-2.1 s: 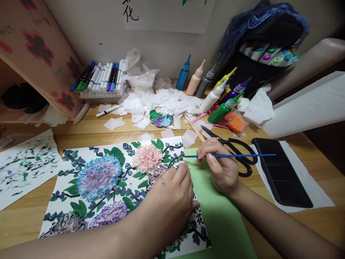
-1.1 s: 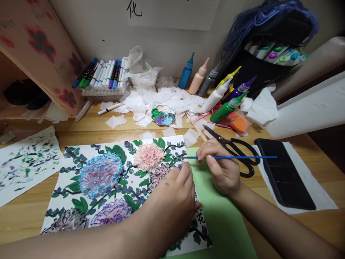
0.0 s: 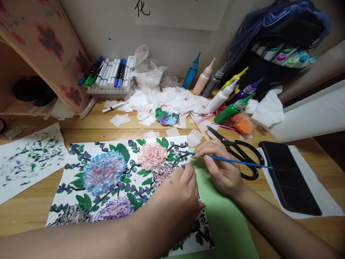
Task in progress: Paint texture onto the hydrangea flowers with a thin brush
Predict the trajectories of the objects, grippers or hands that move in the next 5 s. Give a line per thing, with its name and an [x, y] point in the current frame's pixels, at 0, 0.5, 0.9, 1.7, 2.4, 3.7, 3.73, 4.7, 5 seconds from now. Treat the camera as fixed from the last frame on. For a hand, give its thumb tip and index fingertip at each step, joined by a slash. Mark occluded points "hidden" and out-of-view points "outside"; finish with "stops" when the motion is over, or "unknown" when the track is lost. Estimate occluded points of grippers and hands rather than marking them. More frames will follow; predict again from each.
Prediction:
thin blue paintbrush: [230, 160] [230, 160] [259, 168] [247, 169] [242, 175] [237, 149] [239, 151] [32, 146] outside
left hand: [204, 202]/[196, 175] [207, 205]/[198, 176] [219, 230]/[206, 196] [215, 218]/[201, 189] [216, 218]/[201, 190] [115, 226]/[131, 187] [69, 214]/[101, 180] outside/[15, 152] outside/[14, 153]
right hand: [204, 157]/[197, 159] [206, 157]/[198, 158] [238, 162]/[229, 165] [223, 164]/[215, 167] [218, 169]/[210, 170] [233, 142]/[214, 139] [223, 140]/[205, 136] [25, 156]/[19, 172] outside

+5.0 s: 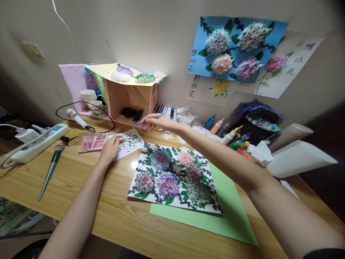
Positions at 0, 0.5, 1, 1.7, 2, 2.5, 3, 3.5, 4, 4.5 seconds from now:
thin blue paintbrush: [150, 120] [215, 130] [192, 149] [192, 149] [193, 149] [191, 151] [196, 147] [194, 123] [204, 128] [206, 129]
left hand: [120, 138]/[124, 137] [139, 144]/[141, 144] [145, 150]/[143, 148] stops
right hand: [147, 123]/[141, 127] [210, 130]/[204, 135] [188, 151]/[185, 154] [189, 150]/[186, 153] [188, 151]/[185, 153] [187, 152]/[184, 155] [191, 149]/[187, 152] [193, 122]/[190, 125] [201, 130]/[200, 134] [203, 130]/[201, 134]

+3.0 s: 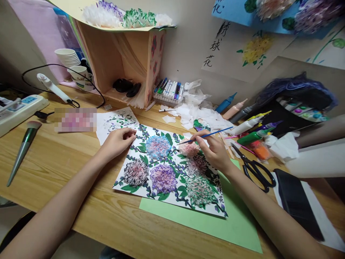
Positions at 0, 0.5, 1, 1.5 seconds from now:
thin blue paintbrush: [204, 136] [206, 103] [218, 110] [220, 113]
right hand: [196, 138]/[191, 141] [204, 101]/[199, 106] [213, 112]/[210, 118] [216, 113]/[212, 118]

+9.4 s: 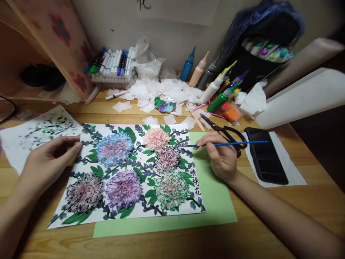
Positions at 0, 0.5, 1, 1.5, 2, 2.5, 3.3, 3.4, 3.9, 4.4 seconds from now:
thin blue paintbrush: [225, 144] [237, 133] [81, 115] [64, 126] [62, 127] [37, 117] [45, 114] [41, 101] [165, 147] [161, 155]
right hand: [207, 145]/[199, 147] [228, 130]/[213, 131] [57, 121]/[73, 131] [60, 127]/[60, 131] [60, 135]/[59, 141] [19, 122]/[48, 129] [37, 117]/[49, 125] [31, 107]/[45, 119] [154, 151]/[147, 155] [151, 156]/[140, 162]

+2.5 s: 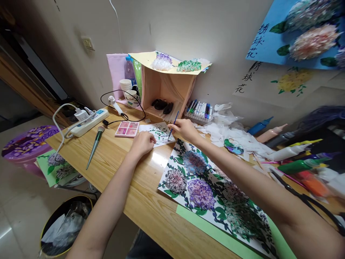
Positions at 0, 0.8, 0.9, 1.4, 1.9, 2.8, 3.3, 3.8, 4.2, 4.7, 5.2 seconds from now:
thin blue paintbrush: [174, 124] [179, 125] [190, 121] [260, 174] [253, 178] [249, 177] [250, 178] [273, 147] [277, 148] [258, 160] [228, 170]
left hand: [150, 142]/[155, 144] [150, 142]/[155, 143] [151, 142]/[155, 143] [173, 150]/[167, 156] [173, 152]/[168, 156] [176, 153]/[169, 156] [176, 153]/[169, 156] [176, 153]/[170, 156] [178, 152]/[171, 156] [176, 153]/[171, 156] [174, 154]/[172, 156]
right hand: [168, 125]/[171, 131] [175, 125]/[175, 130] [186, 122]/[183, 128] [246, 172]/[241, 173] [238, 176]/[232, 175] [236, 176]/[232, 176] [237, 177]/[232, 176] [266, 144]/[261, 147] [268, 145]/[263, 147] [243, 162]/[233, 162] [216, 172]/[210, 172]

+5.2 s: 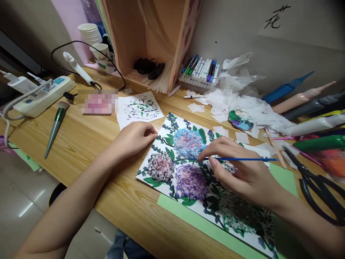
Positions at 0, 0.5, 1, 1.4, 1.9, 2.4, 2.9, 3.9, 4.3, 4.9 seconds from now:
thin blue paintbrush: [229, 159] [230, 158] [225, 158] [228, 158] [223, 159] [291, 103] [281, 106] [195, 134] stops
right hand: [210, 161]/[201, 161] [209, 160]/[200, 160] [208, 160]/[200, 161] [208, 160]/[200, 161] [210, 160]/[201, 161] [280, 102]/[267, 110] [274, 106]/[265, 114] [184, 138]/[177, 139] stops

